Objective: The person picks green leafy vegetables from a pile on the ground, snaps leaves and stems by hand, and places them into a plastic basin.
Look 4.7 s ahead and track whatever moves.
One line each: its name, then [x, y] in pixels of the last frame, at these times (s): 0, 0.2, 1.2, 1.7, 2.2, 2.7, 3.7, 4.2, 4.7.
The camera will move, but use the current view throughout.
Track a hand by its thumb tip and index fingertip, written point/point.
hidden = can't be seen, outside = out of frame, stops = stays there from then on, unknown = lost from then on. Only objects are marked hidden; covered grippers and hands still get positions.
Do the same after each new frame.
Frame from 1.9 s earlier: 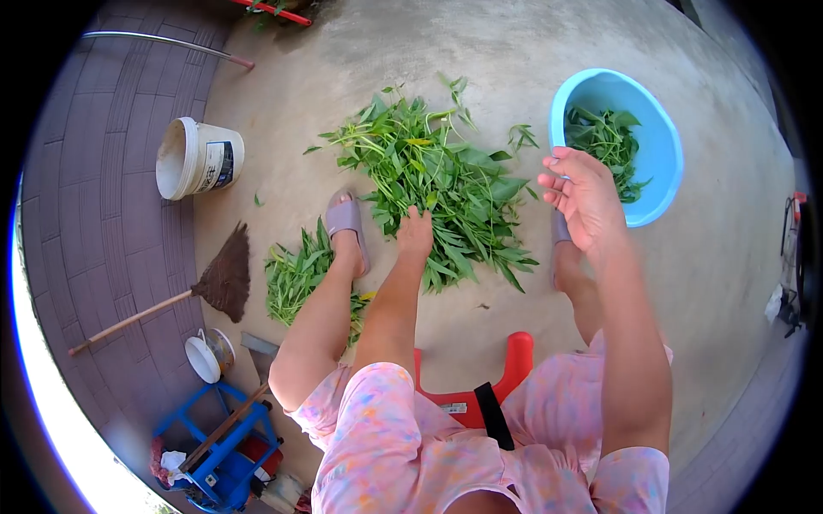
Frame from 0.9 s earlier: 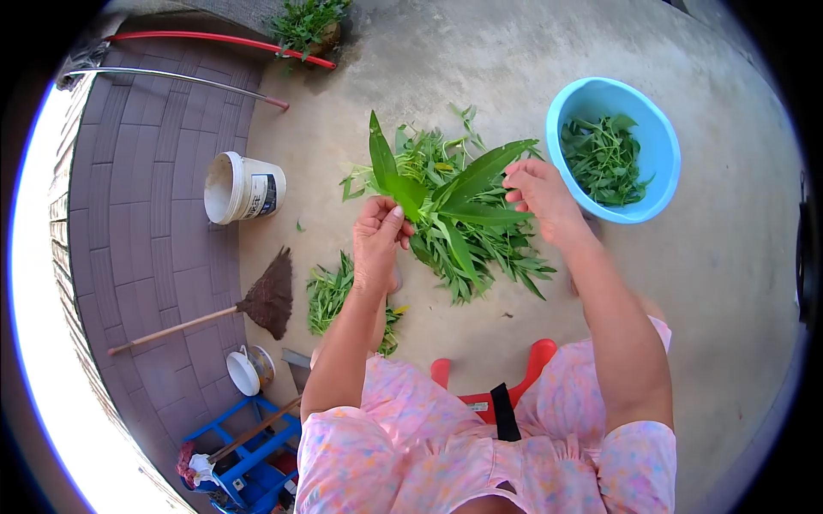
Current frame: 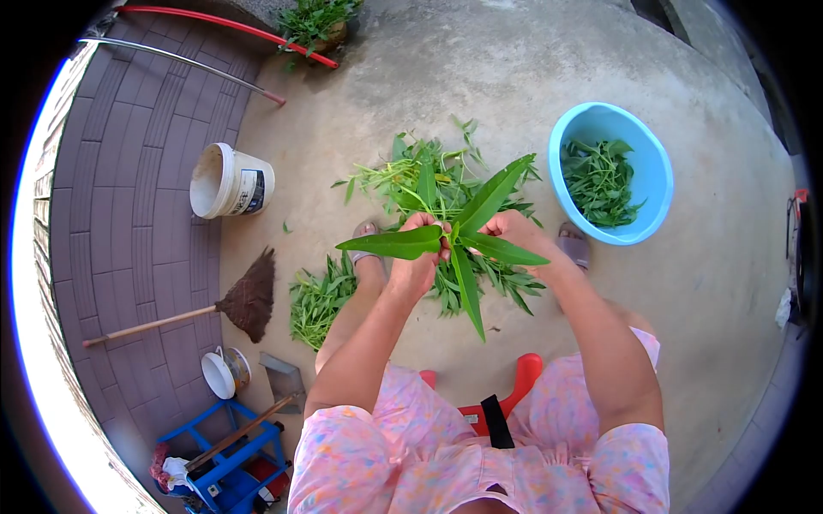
water spinach stalk with long leaves: [453, 235] [450, 231] [470, 228] [464, 235] [465, 229] [449, 223] [362, 233] [247, 314] hidden
left hand: [434, 226]/[437, 225] [434, 221]/[437, 221] [456, 218]/[456, 221] [449, 211]/[448, 214] [446, 208]/[446, 211] [435, 209]/[433, 211] [383, 246]/[384, 243] [278, 326]/[276, 324] [409, 226]/[409, 225]
right hand: [473, 244]/[477, 250] [473, 246]/[480, 254] [478, 231]/[472, 237] [478, 239]/[474, 242] [481, 230]/[481, 230] [585, 176]/[584, 184] [560, 177]/[553, 173] [560, 179]/[553, 178] [553, 183]/[546, 184]

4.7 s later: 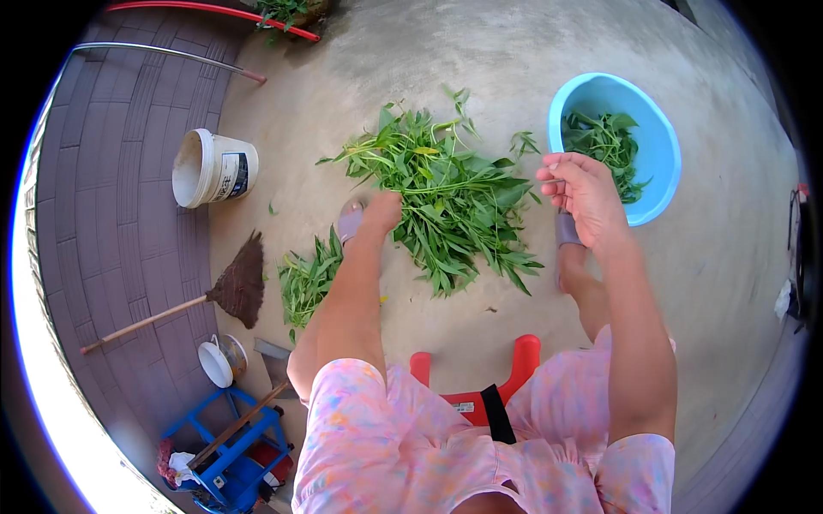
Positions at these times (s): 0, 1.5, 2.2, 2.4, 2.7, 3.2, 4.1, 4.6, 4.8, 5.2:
water spinach stalk with narrow leaves: [424, 193] [511, 208] [502, 254] [494, 266] [499, 257] [509, 219] [477, 191] [443, 154] [444, 160] [374, 150]
leafy water spinach tip: hidden hidden hidden hidden hidden hidden [554, 245] [591, 205] [602, 184] hidden
left hand: [397, 205]/[398, 203] [449, 215]/[457, 212] [441, 204]/[450, 198] [439, 203]/[448, 197] [439, 198]/[447, 194] [435, 199]/[442, 199] [430, 194]/[433, 198] [425, 195]/[429, 196] [422, 199]/[426, 197] [366, 193]/[373, 190]
right hand: [557, 163]/[548, 164] [500, 210]/[500, 216] [487, 225]/[492, 227] [480, 233]/[488, 241] [486, 231]/[496, 243] [552, 170]/[544, 190] [512, 197]/[517, 208] [591, 158]/[584, 164] [635, 168]/[629, 168] [620, 160]/[619, 159]

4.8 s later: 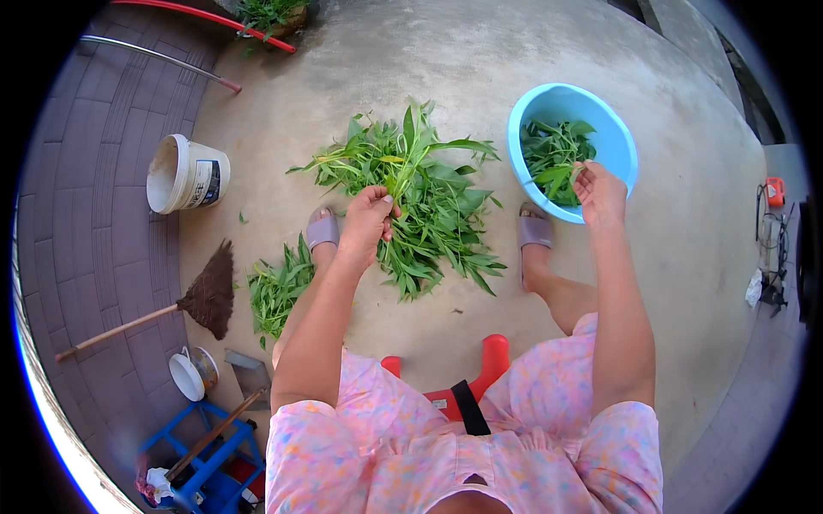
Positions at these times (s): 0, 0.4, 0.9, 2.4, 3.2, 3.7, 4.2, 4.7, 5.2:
water spinach stalk with narrow leaves: [410, 161] [346, 152] [230, 290] hidden hidden hidden hidden hidden hidden
long branching water spinach stalk: hidden hidden hidden [373, 206] [417, 220] [440, 212] [462, 209] [466, 212] [450, 216]
left hand: [390, 197]/[393, 195] [337, 192]/[344, 190] [234, 318]/[237, 313] [377, 213]/[378, 217] [381, 250]/[390, 246] [337, 189]/[338, 177] [359, 186]/[367, 178] [382, 195]/[390, 190] [369, 176]/[377, 171]
right hand: [587, 162]/[582, 163] [572, 155]/[572, 156] [523, 156]/[521, 153] [480, 167]/[478, 177] [434, 254]/[418, 217] [436, 227]/[425, 218] [451, 185]/[443, 196] [443, 205]/[447, 204] [440, 221]/[431, 213]

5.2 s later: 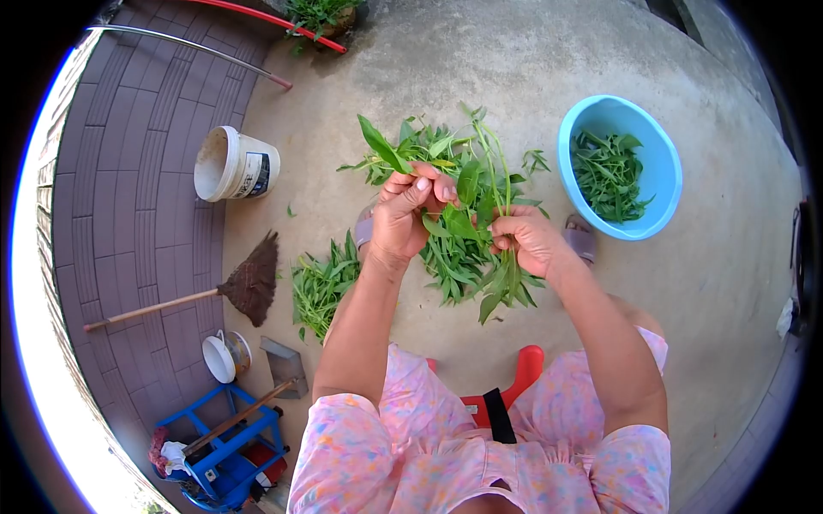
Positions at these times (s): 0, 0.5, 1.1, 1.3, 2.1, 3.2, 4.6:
long branching water spinach stalk: [502, 225] [499, 223] [500, 211] [497, 211] [510, 207] [547, 214] [522, 216]
left hand: [426, 181]/[433, 176] [435, 174]/[443, 163] [462, 191]/[471, 191] [477, 204]/[481, 199] [486, 197]/[490, 195] [452, 179]/[459, 182] [478, 190]/[482, 204]
right hand: [491, 229]/[482, 220] [489, 222]/[483, 219] [500, 215]/[494, 210] [501, 213]/[495, 209] [514, 198]/[511, 198] [542, 186]/[542, 187] [507, 200]/[507, 205]

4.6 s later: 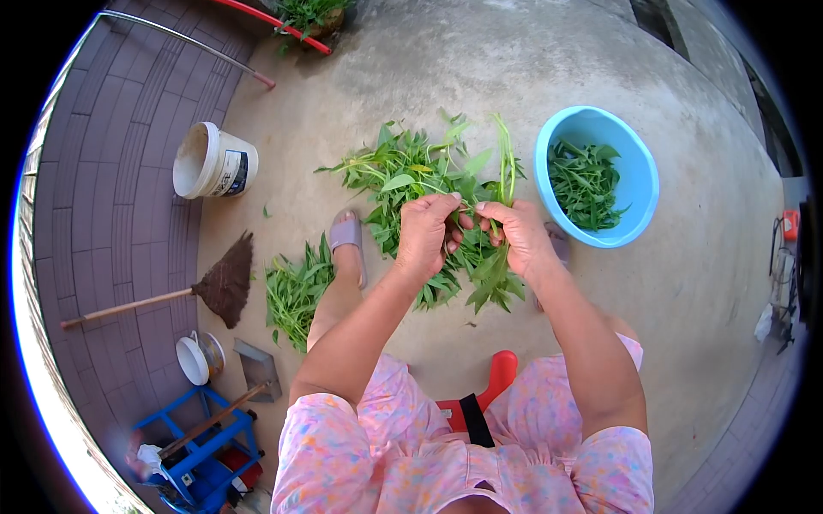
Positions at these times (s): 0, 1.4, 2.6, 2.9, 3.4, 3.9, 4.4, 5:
long branching water spinach stalk: [498, 221] [501, 212] [503, 220] [505, 230] [516, 227] [485, 222] [455, 232] [454, 247]
left hand: [454, 195]/[458, 208] [450, 186]/[461, 205] [425, 182]/[428, 184] [421, 153]/[423, 154] [557, 160]/[549, 133] [467, 188]/[473, 196] [326, 216]/[328, 232] [270, 312]/[272, 317]
right hand: [483, 205]/[483, 210] [489, 203]/[491, 208] [486, 204]/[489, 209] [488, 212]/[490, 210] [509, 191]/[515, 189] [476, 195]/[475, 190] [438, 197]/[437, 194] [451, 200]/[444, 206]

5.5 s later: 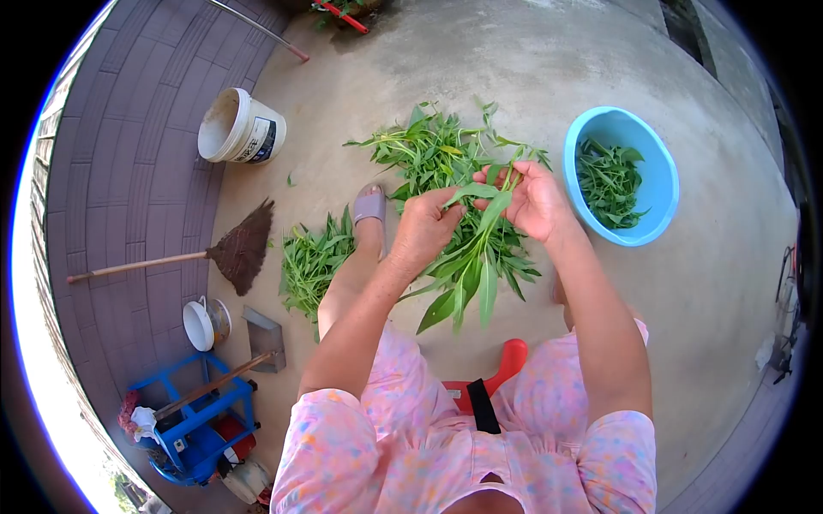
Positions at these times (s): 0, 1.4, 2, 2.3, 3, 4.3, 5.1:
long branching water spinach stalk: [481, 231] [504, 197] [505, 208] [509, 208] [521, 175] [507, 173] [505, 197]
small leafy water spinach sprig: hidden hidden hidden hidden hidden [581, 201] [560, 221]
left hand: [461, 212]/[463, 197] [491, 191]/[491, 188] [486, 191]/[493, 181] [487, 188]/[495, 178] [496, 187]/[501, 181] [489, 176]/[495, 175] [505, 205]/[507, 203]
right hand: [517, 161]/[488, 165] [513, 188]/[509, 193] [515, 192]/[514, 200] [516, 193]/[514, 198] [530, 167]/[525, 180] [600, 150]/[596, 152] [560, 153]/[566, 159]

